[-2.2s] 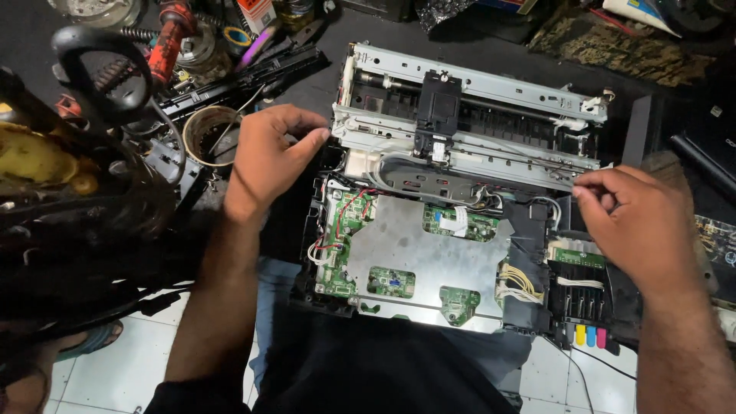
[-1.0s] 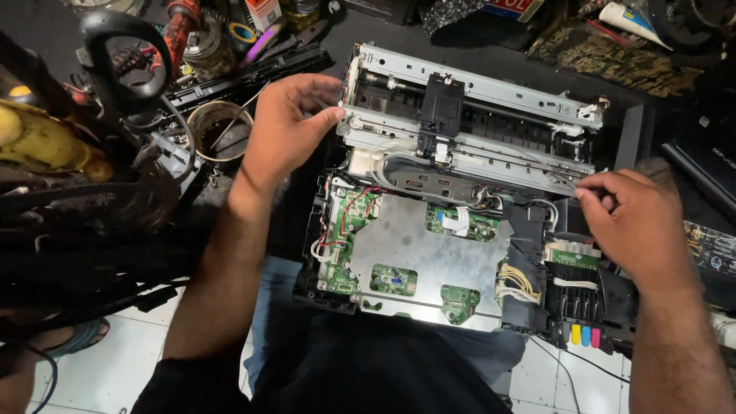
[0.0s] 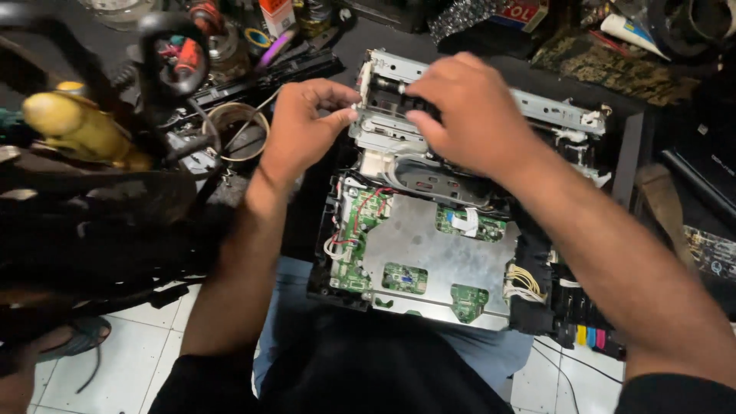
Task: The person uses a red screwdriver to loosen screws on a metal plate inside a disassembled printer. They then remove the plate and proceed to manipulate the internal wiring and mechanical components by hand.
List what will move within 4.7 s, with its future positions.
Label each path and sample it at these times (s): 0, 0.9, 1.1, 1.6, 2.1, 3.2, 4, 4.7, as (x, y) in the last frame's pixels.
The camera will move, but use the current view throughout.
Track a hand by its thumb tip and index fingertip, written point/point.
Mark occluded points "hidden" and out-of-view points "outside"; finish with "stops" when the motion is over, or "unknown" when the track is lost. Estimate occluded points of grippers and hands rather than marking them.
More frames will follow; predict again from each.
left hand: (360, 114)/(360, 101) (351, 111)/(349, 116) (350, 111)/(351, 115) (353, 108)/(354, 114) (354, 110)/(354, 104) (355, 109)/(355, 109) (354, 111)/(352, 112) (356, 111)/(355, 105)
right hand: (410, 117)/(408, 97) (376, 108)/(376, 112) (375, 106)/(371, 108) (374, 107)/(372, 109) (368, 111)/(368, 114) (370, 114)/(365, 113) (365, 111)/(366, 115) (364, 112)/(360, 112)

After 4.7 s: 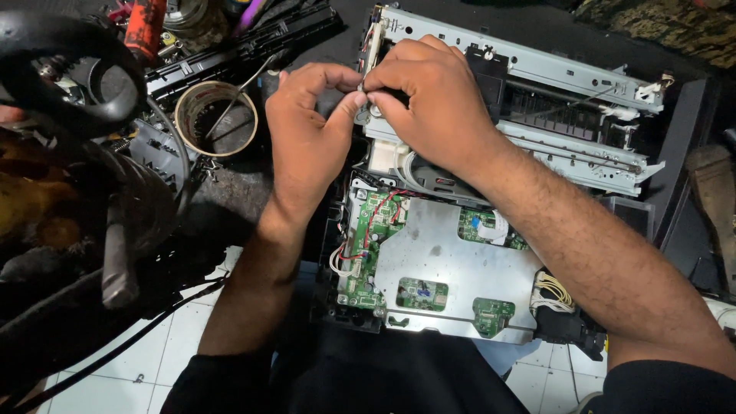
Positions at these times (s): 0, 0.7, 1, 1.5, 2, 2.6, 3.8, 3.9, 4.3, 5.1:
left hand: (362, 94)/(361, 88) (362, 94)/(357, 86) (363, 93)/(358, 84) (365, 91)/(359, 83) (366, 92)/(357, 81) (364, 92)/(360, 78) (364, 87)/(361, 89) (363, 88)/(361, 87) (364, 91)/(358, 87) (378, 97)/(373, 98)
right hand: (372, 92)/(367, 93) (369, 86)/(364, 88) (372, 90)/(371, 88) (373, 89)/(369, 91) (370, 89)/(366, 87) (376, 94)/(370, 94) (541, 52)/(548, 24) (553, 103)/(552, 62) (540, 121)/(542, 113) (629, 151)/(626, 139)

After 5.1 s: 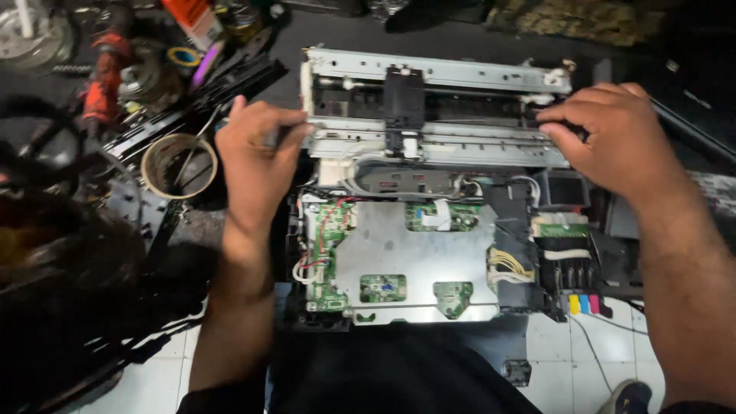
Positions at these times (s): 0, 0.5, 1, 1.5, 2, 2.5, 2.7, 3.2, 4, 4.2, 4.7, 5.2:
thin clear encoder strip: (430, 122) (457, 124) (458, 127) (457, 131) (458, 130) (456, 131) (456, 132) (460, 131) stops
right hand: (548, 131)/(543, 122) (578, 122)/(580, 120) (582, 128)/(581, 129) (591, 132)/(583, 130) (590, 136)/(584, 131) (586, 135)/(579, 132) (581, 137)/(578, 132) (582, 140)/(578, 135) (579, 138)/(579, 136) (580, 137)/(579, 135) (582, 138)/(583, 137) (586, 137)/(587, 139)

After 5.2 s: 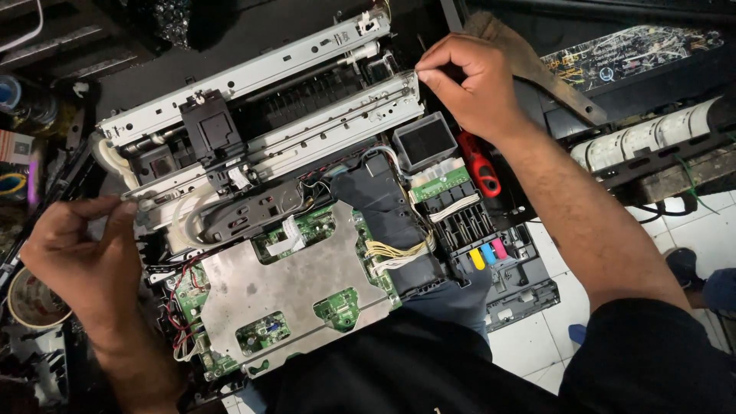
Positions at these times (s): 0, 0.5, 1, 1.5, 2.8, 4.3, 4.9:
left hand: (131, 200)/(118, 201) (133, 200)/(116, 202) (132, 201)/(116, 200) (127, 203)/(115, 204) (72, 358)/(84, 275) outside/(57, 385) outside/(121, 413)
right hand: (419, 69)/(419, 72) (421, 71)/(423, 72) (422, 70)/(424, 74) (421, 70)/(423, 71) (531, 308)/(517, 193) (523, 317)/(496, 200) (382, 293)/(382, 274)

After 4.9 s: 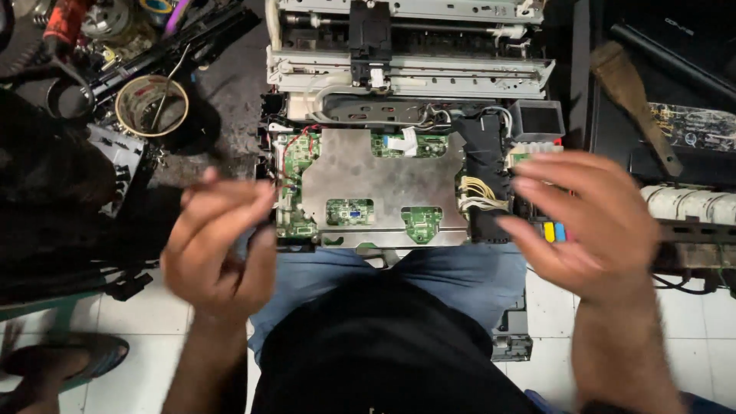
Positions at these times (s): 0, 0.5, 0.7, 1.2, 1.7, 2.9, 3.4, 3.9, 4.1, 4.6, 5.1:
white flat ribbon cable: (404, 141) (406, 145) (408, 151) (405, 149) hidden (421, 151) hidden hidden hidden hidden hidden
left hand: (263, 224)/(264, 205) (255, 277)/(260, 266) (270, 268)/(275, 259) (273, 265)/(272, 256) (274, 265)/(278, 259) (274, 265)/(277, 255) (273, 264)/(274, 256) (272, 263)/(274, 255) (271, 264)/(273, 260) (271, 260)/(273, 262) (274, 262)/(278, 247)
right hand: (501, 210)/(526, 182) (401, 152)/(381, 140) (404, 146)/(385, 140) (391, 146)/(382, 140) (388, 129)/(385, 135) (388, 125)/(391, 126) (414, 125)/(403, 134) (406, 119)/(404, 135) (409, 111)/(406, 134) (383, 115)/(410, 135) (378, 127)/(393, 139)

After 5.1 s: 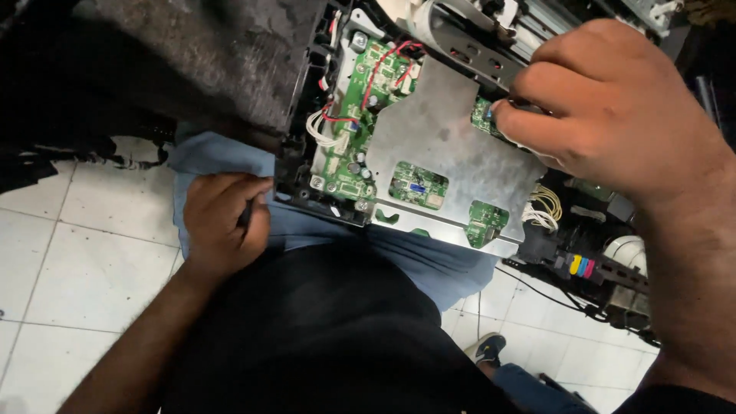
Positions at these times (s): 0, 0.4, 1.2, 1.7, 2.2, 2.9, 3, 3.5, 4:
white flat ribbon cable: hidden hidden hidden hidden hidden (505, 114) (513, 114) (521, 124) (521, 124)
left hand: (258, 199)/(271, 182) (257, 198)/(272, 183) (257, 196)/(271, 184) (252, 203)/(271, 184) (247, 203)/(271, 185) (250, 205)/(270, 183) (249, 206)/(270, 183) (243, 207)/(254, 188) (232, 203)/(228, 236)
right hand: (501, 93)/(514, 117) (501, 83)/(509, 115) (496, 94)/(504, 111) (512, 87)/(512, 94) (501, 83)/(511, 104) (500, 112)/(501, 95) (502, 125)/(508, 89) (648, 277)/(695, 219) (556, 320)/(550, 309)

